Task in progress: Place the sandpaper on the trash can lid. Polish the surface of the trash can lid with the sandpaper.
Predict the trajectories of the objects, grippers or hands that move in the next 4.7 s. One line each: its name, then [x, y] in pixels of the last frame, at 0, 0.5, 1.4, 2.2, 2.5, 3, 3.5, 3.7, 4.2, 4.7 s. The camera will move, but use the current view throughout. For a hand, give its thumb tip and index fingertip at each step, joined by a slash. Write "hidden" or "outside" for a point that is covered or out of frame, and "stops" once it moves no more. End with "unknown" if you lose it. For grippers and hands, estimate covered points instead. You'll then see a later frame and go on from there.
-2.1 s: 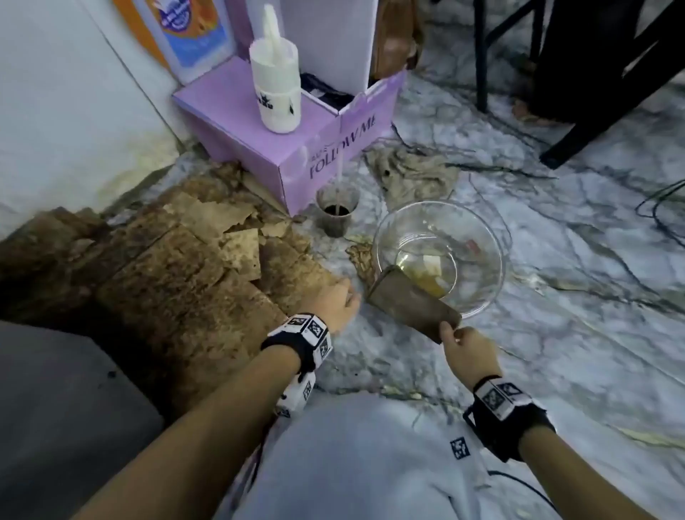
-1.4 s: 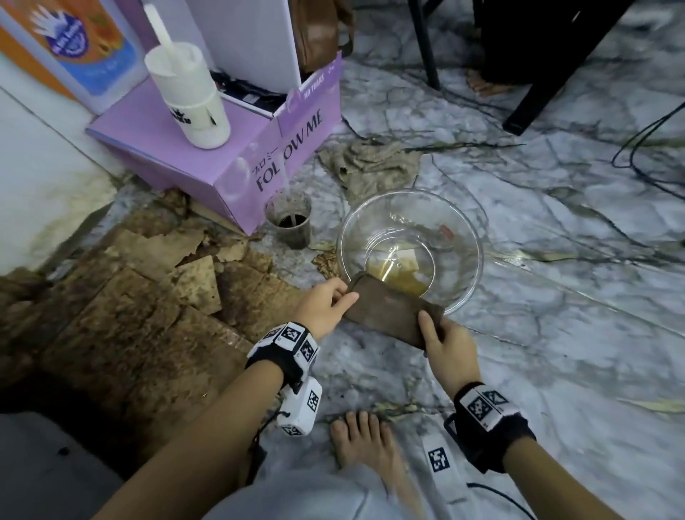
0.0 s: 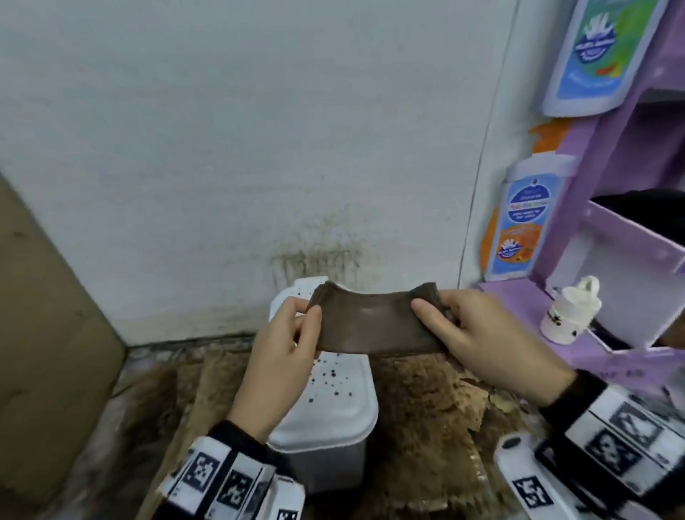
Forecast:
dark brown sandpaper sheet: [376, 322] [314, 363] [323, 363] [327, 363] [330, 374] [332, 344] [327, 304] [325, 300] [331, 340] [335, 332]
left hand: [318, 307]/[324, 323] [270, 347]/[267, 362] [302, 341]/[304, 329] [304, 429]/[254, 349] [304, 430]/[256, 350] stops
right hand: [417, 300]/[439, 334] [351, 345]/[369, 372] [321, 399]/[320, 359] [324, 375]/[328, 333] [324, 389]/[331, 350] [318, 344]/[321, 308] [314, 299]/[318, 276] [311, 293]/[313, 270] [320, 344]/[321, 309] [320, 334]/[320, 302]

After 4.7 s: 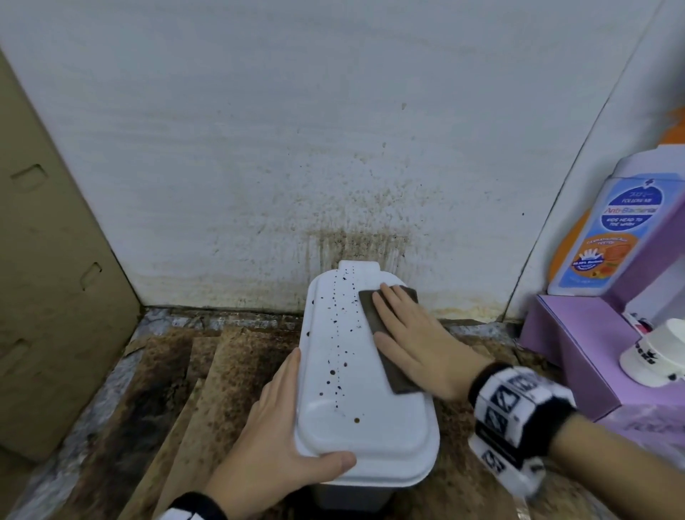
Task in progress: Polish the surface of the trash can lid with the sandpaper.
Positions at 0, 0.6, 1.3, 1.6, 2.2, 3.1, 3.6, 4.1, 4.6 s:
dark brown sandpaper sheet: [394, 336] [386, 300] [398, 391] [392, 379] [395, 319] [390, 406] [393, 324] [392, 369] [388, 390]
right hand: [377, 336]/[377, 294] [373, 296]/[371, 265] [377, 396]/[410, 333] [373, 378]/[408, 320] [383, 312]/[399, 273] [378, 403]/[399, 345] [377, 316]/[387, 280] [378, 363]/[397, 314] [382, 382]/[395, 333]

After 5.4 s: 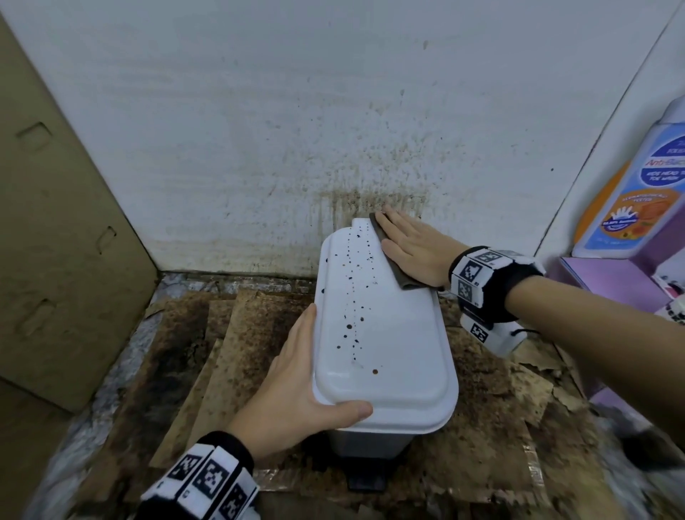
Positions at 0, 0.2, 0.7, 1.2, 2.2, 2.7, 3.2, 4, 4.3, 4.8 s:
dark brown sandpaper sheet: [398, 254] [406, 267] [417, 364] [405, 260] [418, 348] [406, 342] [357, 337] [371, 337] [365, 332] [362, 329]
left hand: [368, 411]/[314, 298] [370, 411]/[315, 297] [371, 412]/[315, 300] [370, 408]/[316, 296] [374, 416]/[323, 298] [365, 439]/[328, 297] [352, 440]/[312, 299] [402, 339]/[372, 279] [397, 343]/[356, 278] [393, 345]/[348, 270]
right hand: [386, 240]/[382, 213] [395, 258]/[390, 226] [401, 372]/[403, 310] [393, 244]/[399, 226] [410, 341]/[413, 287] [388, 343]/[391, 287] [322, 335]/[333, 286] [423, 331]/[436, 287] [425, 333]/[440, 289] [416, 329]/[429, 280]

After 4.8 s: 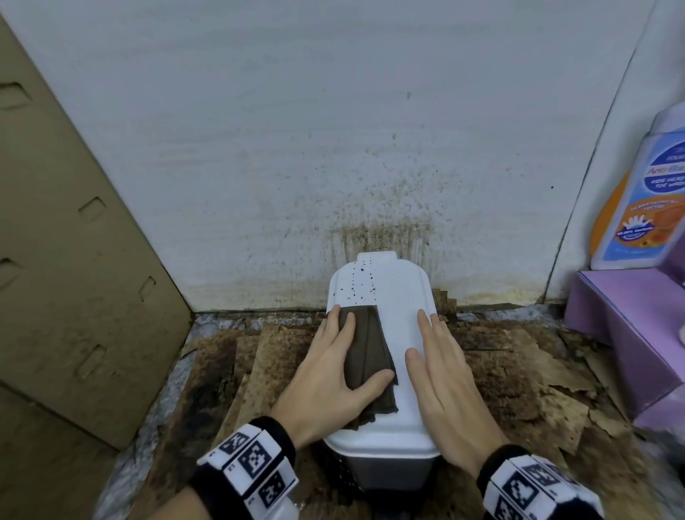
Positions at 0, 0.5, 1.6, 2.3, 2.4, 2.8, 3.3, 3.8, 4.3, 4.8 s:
dark brown sandpaper sheet: [363, 357] [359, 300] [359, 376] [364, 285] [364, 280] [369, 280] [367, 336] [380, 276] [383, 280] [375, 360]
left hand: [391, 371]/[348, 303] [385, 307]/[352, 260] [389, 391]/[350, 318] [379, 287]/[365, 253] [381, 278]/[369, 246] [380, 278]/[368, 246] [387, 342]/[374, 293] [397, 270]/[382, 241] [398, 279]/[387, 249] [404, 367]/[386, 312]
right hand: [410, 354]/[421, 308] [404, 353]/[418, 305] [413, 362]/[413, 322] [405, 350]/[417, 305] [404, 349]/[413, 304] [404, 350]/[415, 304] [408, 352]/[431, 303] [405, 346]/[426, 301] [405, 351]/[430, 305] [411, 359]/[430, 309]

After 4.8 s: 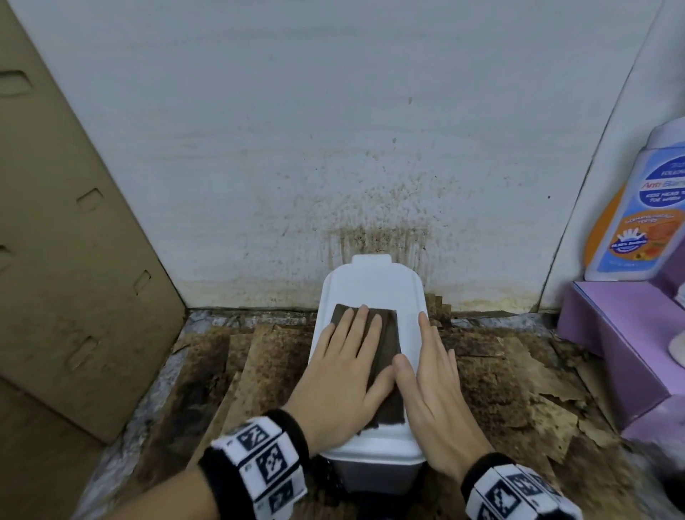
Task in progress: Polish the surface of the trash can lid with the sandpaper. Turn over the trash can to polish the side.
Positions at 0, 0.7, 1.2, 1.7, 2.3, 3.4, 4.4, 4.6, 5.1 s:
dark brown sandpaper sheet: [366, 360] [355, 307] [356, 298] [354, 380] [395, 372] [400, 371] [383, 385] [362, 388] [348, 400]
gray pedal trash can with white lid: [372, 377] [372, 377] [372, 377] [372, 377] [372, 377] [372, 377] [334, 374] [315, 377] [312, 376]
left hand: [395, 368]/[379, 313] [375, 310]/[358, 268] [373, 303]/[349, 260] [374, 394]/[343, 319] [430, 372]/[404, 321] [336, 364]/[340, 331] [346, 359]/[343, 326] [329, 352]/[319, 312] [302, 342]/[298, 318]
right hand: [401, 359]/[422, 311] [395, 351]/[423, 307] [397, 354]/[421, 308] [403, 355]/[421, 311] [449, 325]/[438, 306] [389, 371]/[415, 321] [385, 359]/[387, 326] [362, 364]/[354, 339] [353, 386]/[351, 356]

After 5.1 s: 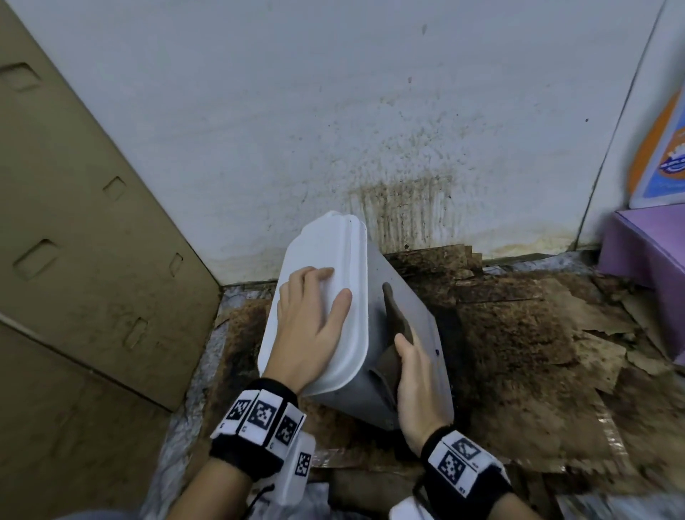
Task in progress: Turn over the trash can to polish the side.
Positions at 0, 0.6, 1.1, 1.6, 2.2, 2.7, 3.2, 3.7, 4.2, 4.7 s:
dark brown sandpaper sheet: [394, 345] [382, 354] [397, 354] [404, 363] [408, 367] [369, 348] [424, 384] [361, 342] [374, 348] [406, 368]
left hand: [343, 293]/[335, 273] [339, 304]/[319, 268] [333, 303]/[313, 267] [330, 307]/[311, 271] [328, 307]/[310, 271] [323, 308]/[306, 271] [327, 307]/[311, 271] [330, 306]/[313, 270] [333, 307]/[314, 269] [336, 305]/[318, 268]
right hand: [397, 331]/[391, 304] [386, 356]/[385, 321] [392, 350]/[396, 321] [405, 363]/[404, 333] [402, 356]/[413, 337] [371, 349]/[369, 316] [424, 380]/[428, 354] [355, 342]/[357, 306] [373, 353]/[374, 318] [408, 364]/[410, 336]

